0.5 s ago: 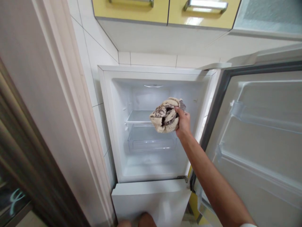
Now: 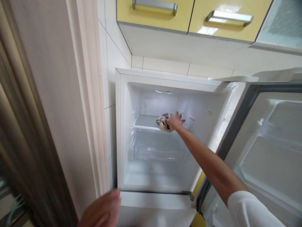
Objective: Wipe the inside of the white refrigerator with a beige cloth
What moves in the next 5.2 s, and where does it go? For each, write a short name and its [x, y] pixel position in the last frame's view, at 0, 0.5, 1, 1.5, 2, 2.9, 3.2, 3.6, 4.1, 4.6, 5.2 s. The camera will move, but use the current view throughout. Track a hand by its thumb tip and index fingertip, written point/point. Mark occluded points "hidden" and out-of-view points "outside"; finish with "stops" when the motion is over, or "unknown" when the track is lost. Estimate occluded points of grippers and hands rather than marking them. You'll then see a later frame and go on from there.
beige patterned cloth: [165, 123] [163, 122] [144, 117] [141, 123] [135, 103] [143, 99] [154, 100] [174, 105] [162, 111] [145, 109] [160, 104]
right hand: [165, 118]/[169, 115] [158, 120]/[163, 117] [140, 115]/[140, 112] [138, 119]/[138, 116] [134, 102]/[139, 91] [143, 102]/[140, 97] [154, 103]/[152, 99] [173, 102]/[173, 99] [161, 111]/[162, 107] [142, 109]/[139, 106] [163, 97]/[161, 94]

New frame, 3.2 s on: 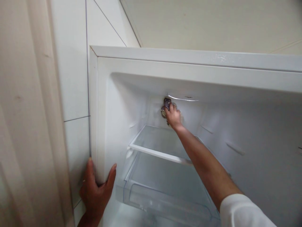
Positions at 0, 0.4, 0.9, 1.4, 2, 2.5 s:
beige patterned cloth: [167, 108] [196, 118] [177, 124] [153, 120] [175, 115] [192, 119]
right hand: [167, 112]/[165, 108] [196, 114]/[195, 109] [175, 125]/[177, 118] [149, 119]/[146, 115] [180, 106]/[177, 102] [193, 115]/[195, 109]

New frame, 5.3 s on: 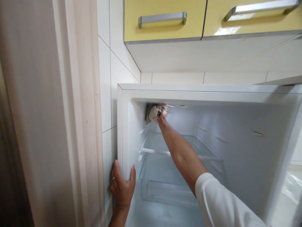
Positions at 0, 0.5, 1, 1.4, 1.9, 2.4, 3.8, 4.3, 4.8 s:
beige patterned cloth: [155, 112] [191, 114] [202, 122] [154, 118] [151, 121] [201, 119] outside outside outside
left hand: [132, 165]/[115, 162] [133, 164]/[114, 161] [133, 164]/[112, 159] [133, 164]/[112, 160] [133, 164]/[112, 161] [133, 164]/[114, 160] [132, 177]/[117, 160] outside/[126, 222] outside
right hand: [161, 107]/[161, 106] [202, 105]/[197, 106] [220, 112]/[217, 111] [166, 107]/[173, 104] [156, 113]/[156, 109] [197, 115]/[194, 115] [217, 221]/[217, 210] [182, 222]/[185, 226] outside

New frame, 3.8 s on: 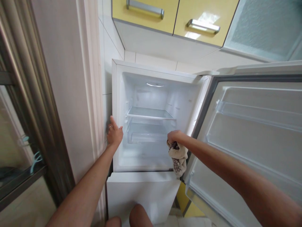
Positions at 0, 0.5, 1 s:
beige patterned cloth: [178, 156] [154, 163] [136, 197]
left hand: [121, 127]/[110, 118] [121, 159]/[118, 152] [126, 196]/[128, 190]
right hand: [167, 144]/[168, 141] [150, 149]/[152, 151] [139, 189]/[138, 180]

